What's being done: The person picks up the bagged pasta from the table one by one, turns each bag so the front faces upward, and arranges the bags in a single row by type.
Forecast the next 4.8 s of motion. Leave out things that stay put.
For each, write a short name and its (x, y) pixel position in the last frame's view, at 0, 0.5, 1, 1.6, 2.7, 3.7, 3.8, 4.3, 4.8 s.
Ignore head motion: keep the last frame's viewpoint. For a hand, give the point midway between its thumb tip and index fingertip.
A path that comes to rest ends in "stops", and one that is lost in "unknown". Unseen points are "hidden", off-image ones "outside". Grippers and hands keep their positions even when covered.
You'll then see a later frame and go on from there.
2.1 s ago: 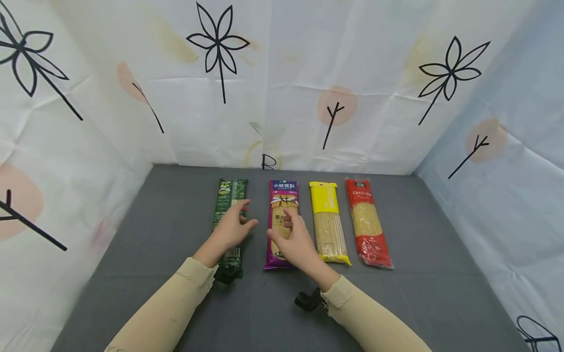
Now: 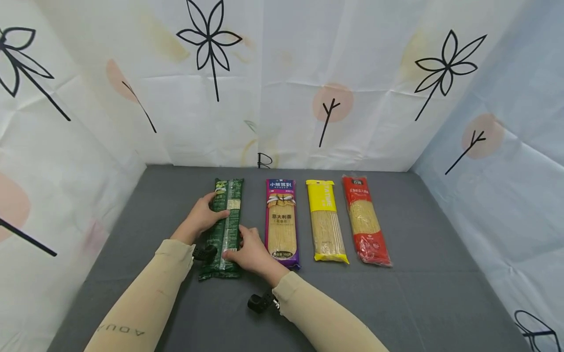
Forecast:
green bag of spaghetti: (225, 227) (226, 226) (226, 224) (228, 217) (245, 208) (240, 198) stops
left hand: (219, 203) (221, 200) (218, 196) (221, 185) (232, 182) (232, 177) (230, 177) (225, 177) (222, 175)
right hand: (228, 240) (228, 240) (229, 240) (234, 230) (247, 218) (245, 217) (243, 217) (239, 222) (250, 219)

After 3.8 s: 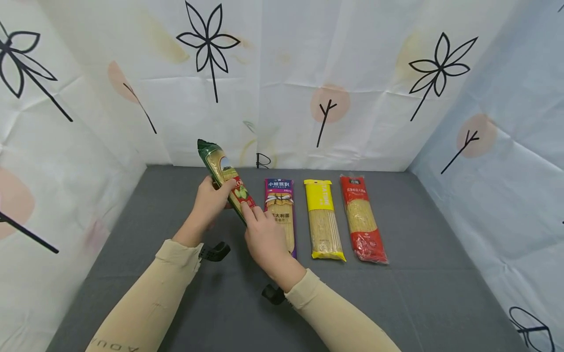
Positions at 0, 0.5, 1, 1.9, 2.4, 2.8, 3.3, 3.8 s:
green bag of spaghetti: (237, 196) (236, 197) (236, 197) (235, 200) (234, 203) (235, 204) (230, 214) (231, 221)
left hand: (228, 176) (223, 176) (221, 174) (224, 176) (225, 176) (229, 189) (226, 202) (227, 209)
right hand: (241, 216) (237, 220) (249, 217) (248, 227) (246, 233) (242, 231) (237, 239) (235, 244)

